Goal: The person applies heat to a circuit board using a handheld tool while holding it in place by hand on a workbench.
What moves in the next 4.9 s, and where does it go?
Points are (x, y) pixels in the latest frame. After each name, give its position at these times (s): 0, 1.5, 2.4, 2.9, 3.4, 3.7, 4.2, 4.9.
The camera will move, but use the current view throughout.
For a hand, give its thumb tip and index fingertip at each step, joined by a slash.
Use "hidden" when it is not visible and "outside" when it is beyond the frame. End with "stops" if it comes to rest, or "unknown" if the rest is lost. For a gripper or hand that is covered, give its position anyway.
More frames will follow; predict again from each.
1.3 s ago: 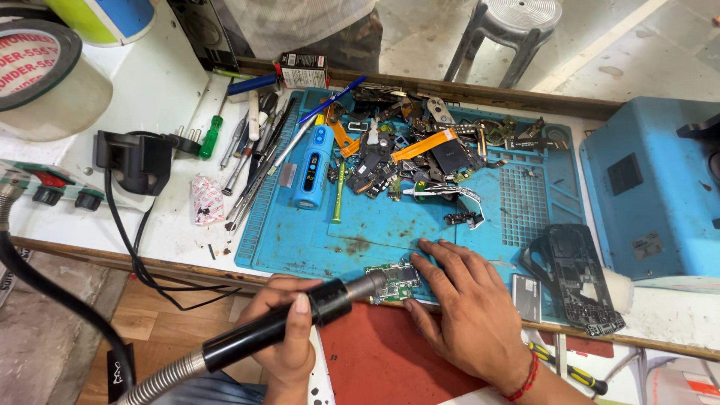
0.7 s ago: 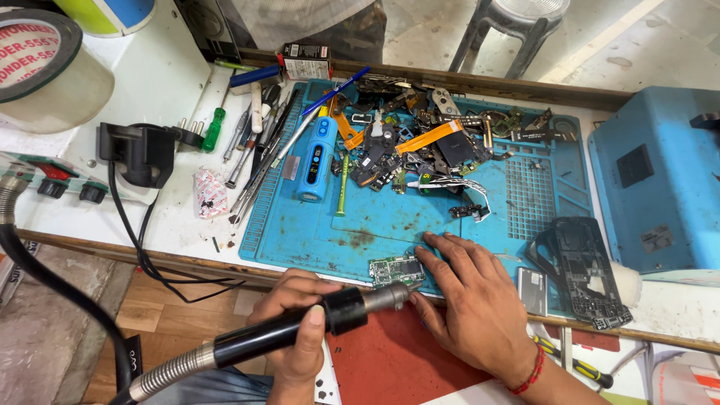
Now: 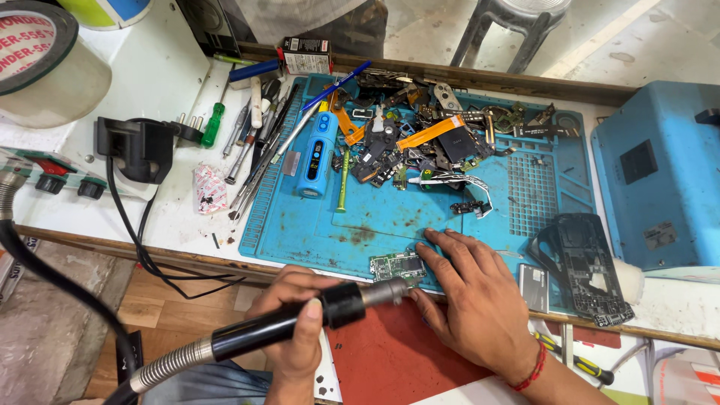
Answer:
black hot air gun with metal nozzle: (299, 321) (305, 323) (304, 324) (306, 325) (306, 325) (293, 316) (294, 305) (295, 312)

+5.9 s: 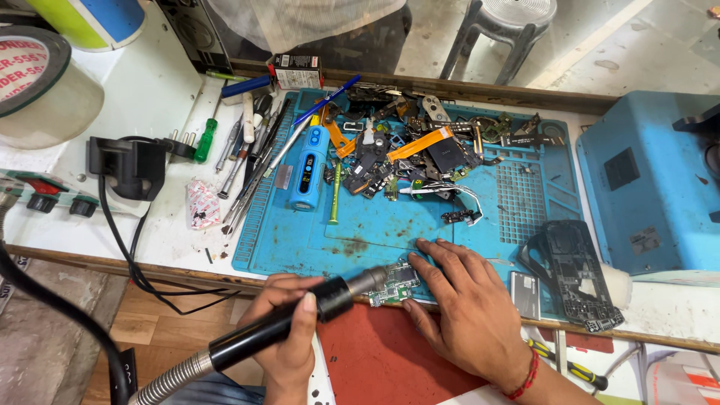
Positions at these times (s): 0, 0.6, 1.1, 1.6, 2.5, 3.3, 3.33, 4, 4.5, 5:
left hand: (314, 307)/(306, 307) (316, 307)/(306, 304) (313, 305)/(305, 303) (317, 309)/(307, 308) (304, 312)/(300, 306) (299, 306)/(296, 304) (302, 308)/(298, 305) (297, 305)/(297, 303) (296, 306)/(296, 304) (308, 309)/(300, 305)

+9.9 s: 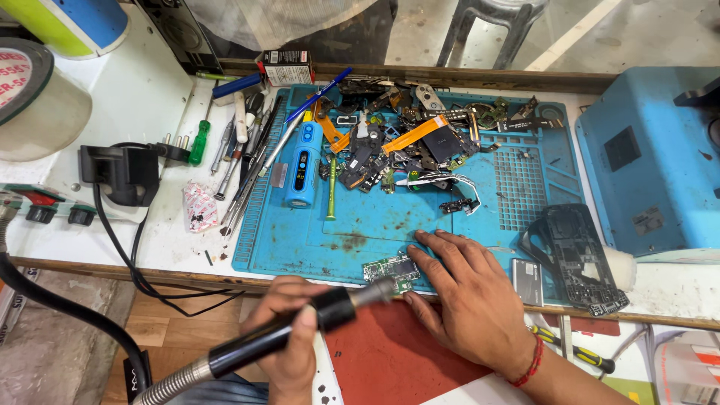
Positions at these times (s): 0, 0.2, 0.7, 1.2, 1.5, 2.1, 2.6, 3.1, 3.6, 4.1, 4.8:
small green circuit board: (390, 276) (391, 277) (391, 276) (390, 276) (391, 275) (391, 276) (391, 276) (391, 277) (392, 276) (408, 276) (408, 276)
left hand: (311, 307)/(304, 305) (312, 311)/(305, 307) (316, 313)/(307, 308) (311, 310)/(304, 306) (314, 311)/(305, 307) (317, 311)/(308, 307) (318, 310)/(309, 306) (319, 313)/(309, 308) (320, 315)/(312, 310) (301, 320)/(297, 309) (303, 316)/(299, 306)
right hand: (410, 297)/(414, 246) (410, 297)/(415, 245) (411, 297)/(415, 246) (409, 297)/(413, 246) (410, 298)/(414, 245) (411, 297)/(415, 246) (410, 296)/(414, 245) (411, 297)/(415, 246) (411, 299)/(418, 243) outside/(535, 367) (467, 324)/(462, 254)

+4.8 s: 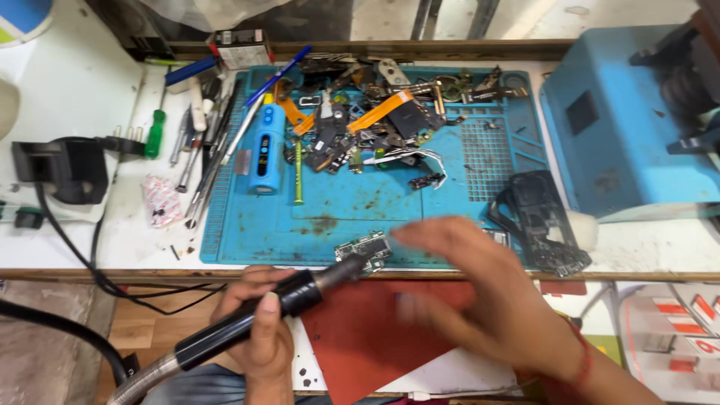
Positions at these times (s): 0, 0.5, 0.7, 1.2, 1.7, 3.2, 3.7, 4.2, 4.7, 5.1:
black hot air gun with metal nozzle: (261, 314) (262, 323) (252, 319) (257, 319) (257, 325) (249, 325) (259, 289) (259, 306) (286, 317) (302, 321)
small green circuit board: (363, 253) (352, 249) (353, 257) (348, 257) (351, 253) (356, 259) (366, 256) (361, 254) (383, 262) (354, 249)
left hand: (271, 303)/(267, 294) (271, 307)/(270, 297) (265, 304)/(265, 297) (273, 304)/(270, 300) (260, 307)/(260, 299) (261, 303)/(261, 297) (285, 269)/(270, 265) (280, 278)/(273, 275) (323, 283)/(302, 277) (337, 295)/(321, 293)
right hand: (426, 292)/(414, 224) (387, 266)/(377, 216) (384, 267)/(377, 216) (381, 270)/(375, 223) (373, 275)/(374, 221) (380, 277)/(374, 224) (387, 276)/(383, 219) (387, 271)/(381, 213) (414, 286)/(411, 227) (368, 338)/(371, 260)

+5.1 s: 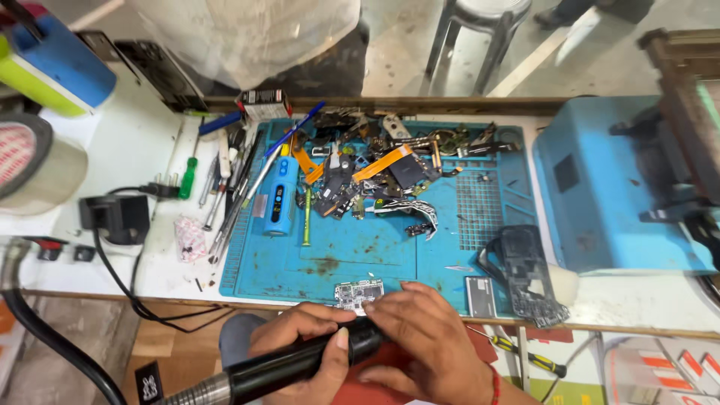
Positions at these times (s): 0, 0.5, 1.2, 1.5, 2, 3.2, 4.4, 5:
black hot air gun with metal nozzle: (309, 360) (358, 381) (279, 288) (264, 283) (263, 285) (266, 295) (273, 285) (274, 287)
small green circuit board: (359, 296) (377, 315) (360, 297) (358, 294) (364, 298) (362, 295) (365, 290) (366, 289)
left hand: (341, 337)/(327, 335) (358, 368)/(353, 355) (316, 278)/(319, 268) (298, 269)/(306, 262) (300, 273)/(308, 265) (308, 286)/(313, 274) (316, 284)/(319, 272) (315, 283)/(321, 270)
right hand: (366, 380)/(372, 310) (368, 368)/(369, 348) (382, 320)/(376, 273) (382, 309)/(379, 274) (395, 308)/(380, 272) (385, 306)/(385, 275) (388, 300)/(387, 270) (388, 301)/(387, 269)

